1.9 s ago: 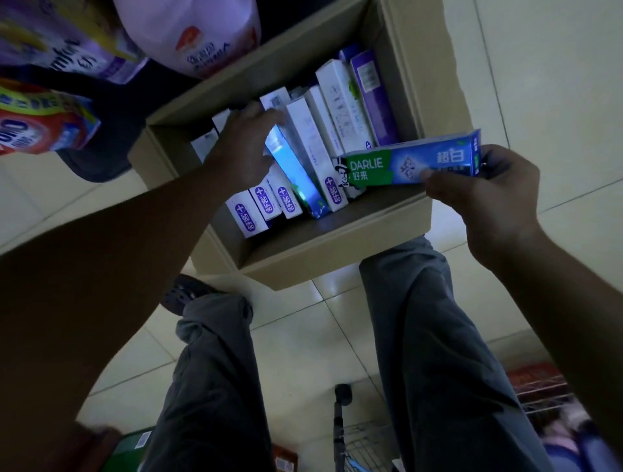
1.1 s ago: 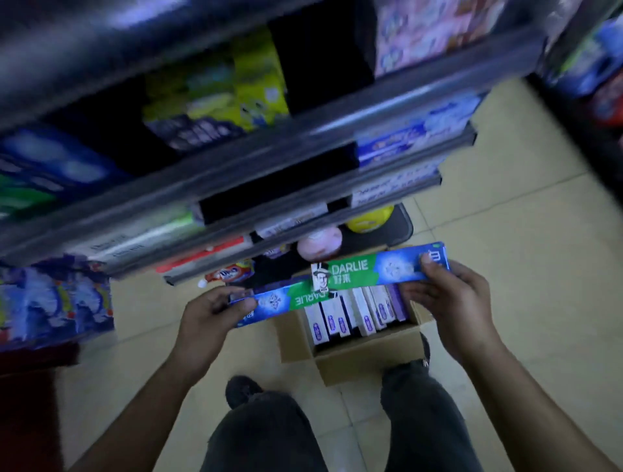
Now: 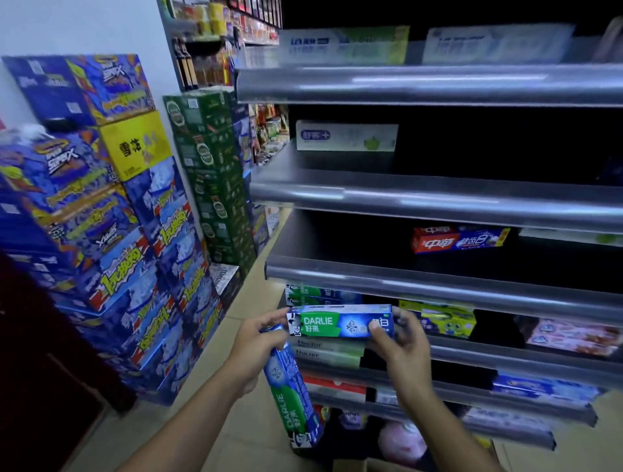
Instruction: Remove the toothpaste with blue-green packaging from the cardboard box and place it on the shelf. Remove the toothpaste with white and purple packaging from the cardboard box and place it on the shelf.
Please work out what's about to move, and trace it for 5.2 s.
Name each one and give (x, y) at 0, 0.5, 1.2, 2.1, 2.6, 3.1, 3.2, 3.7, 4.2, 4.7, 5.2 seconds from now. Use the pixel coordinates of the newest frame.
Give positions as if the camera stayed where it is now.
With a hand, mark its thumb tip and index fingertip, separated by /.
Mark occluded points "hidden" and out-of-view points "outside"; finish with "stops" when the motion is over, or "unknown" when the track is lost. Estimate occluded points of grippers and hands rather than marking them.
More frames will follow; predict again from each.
blue-green Darlie toothpaste box: (341, 322) (318, 303) (320, 313) stops
blue-green Darlie toothpaste box: (290, 389) (281, 362) (300, 367) (326, 325) (321, 299) (315, 301) stops
left hand: (282, 341)/(293, 313) (275, 321)/(279, 297) (289, 325)/(279, 309) (297, 346)/(286, 329) (292, 299)/(282, 293) (293, 343)/(292, 332) (306, 380)/(308, 364) outside outside outside outside
right hand: (371, 326)/(384, 312) (352, 320)/(357, 300) (316, 341)/(323, 318) (357, 331)/(370, 316) (356, 310)/(368, 301) (407, 342)/(408, 332) (444, 376)/(444, 366) outside outside outside outside

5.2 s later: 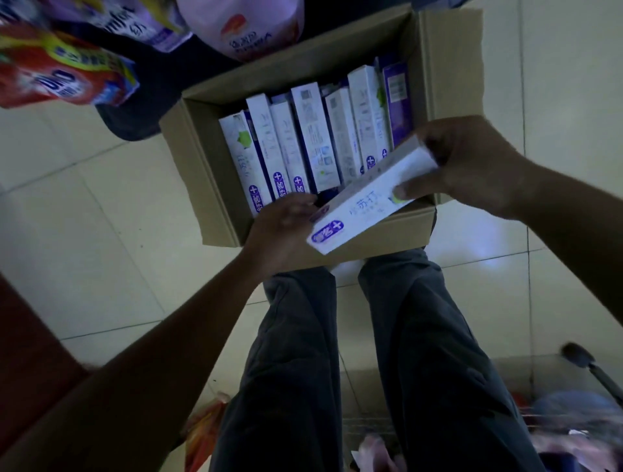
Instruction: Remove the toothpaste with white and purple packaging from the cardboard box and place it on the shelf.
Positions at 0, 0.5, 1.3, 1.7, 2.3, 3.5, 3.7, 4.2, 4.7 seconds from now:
white and purple toothpaste box: (372, 197) (417, 181) (429, 177) (501, 126) hidden hidden hidden hidden hidden
white and purple toothpaste box: (289, 148) (289, 148) (293, 140) (246, 215) hidden hidden hidden hidden hidden
left hand: (313, 226)/(321, 206) (331, 195)/(293, 187) (321, 185)/(295, 181) (214, 231)/(203, 235) unknown
right hand: (402, 198)/(402, 171) (437, 195)/(454, 162) (445, 193)/(466, 161) (560, 146)/(598, 84) unknown

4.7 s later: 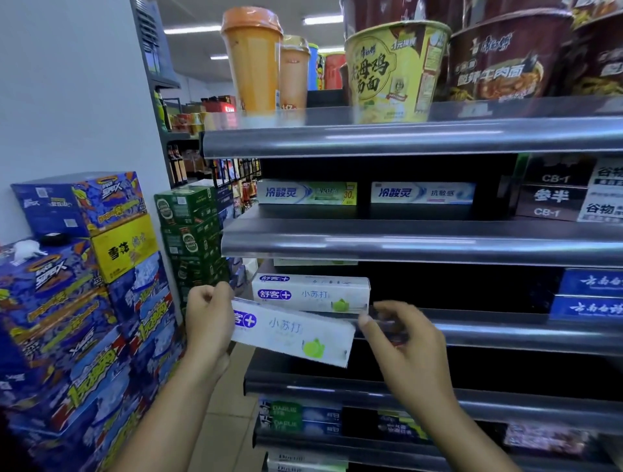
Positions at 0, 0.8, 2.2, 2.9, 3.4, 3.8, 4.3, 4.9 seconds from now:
white and purple toothpaste box: (287, 331) (311, 274) (307, 262) stops
left hand: (228, 291)/(225, 296) (265, 276)/(269, 263) (226, 306)/(224, 300) outside outside outside outside outside
right hand: (364, 318)/(371, 311) (357, 278)/(363, 269) (387, 323)/(393, 314) outside outside outside outside outside

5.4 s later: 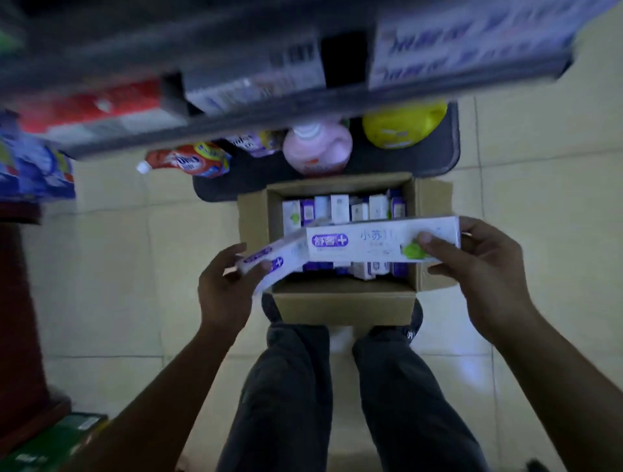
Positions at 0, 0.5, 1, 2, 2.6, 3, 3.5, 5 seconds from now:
white and purple toothpaste box: (277, 260) outside hidden hidden hidden hidden hidden hidden

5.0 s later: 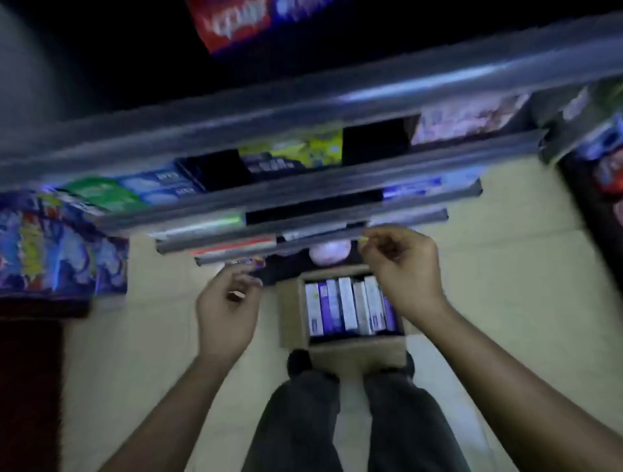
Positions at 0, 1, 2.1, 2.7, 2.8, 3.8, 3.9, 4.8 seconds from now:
white and purple toothpaste box: (348, 304) (348, 297) (422, 309) (431, 310) (431, 308) (316, 147) (237, 93) hidden
white and purple toothpaste box: (375, 304) (375, 304) (375, 304) (371, 303) (369, 304) (200, 293) (140, 307) outside
left hand: (254, 284)/(256, 272) (352, 317)/(340, 315) (377, 314)/(365, 308) (375, 326)/(359, 318) (370, 325)/(359, 322) (88, 196)/(78, 148) (20, 181)/(7, 117) unknown
right hand: (363, 245)/(360, 238) (380, 344)/(380, 342) (427, 317)/(433, 317) (439, 317)/(445, 317) (439, 315)/(445, 314) (423, 123)/(423, 96) (382, 23)/(390, 16) unknown

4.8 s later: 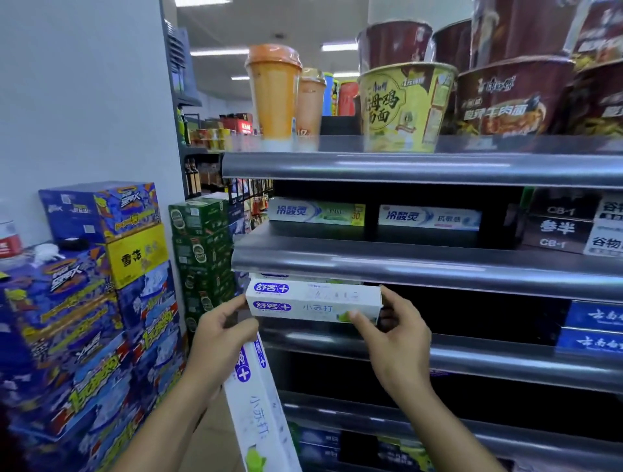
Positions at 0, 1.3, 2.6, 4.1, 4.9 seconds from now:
white and purple toothpaste box: (259, 409) (293, 325) (303, 286) hidden hidden
left hand: (254, 330)/(271, 296) (237, 295)/(237, 300) (256, 329)/(248, 323) outside outside
right hand: (351, 313)/(376, 287) (340, 343)/(350, 333) (387, 339)/(389, 331) outside outside

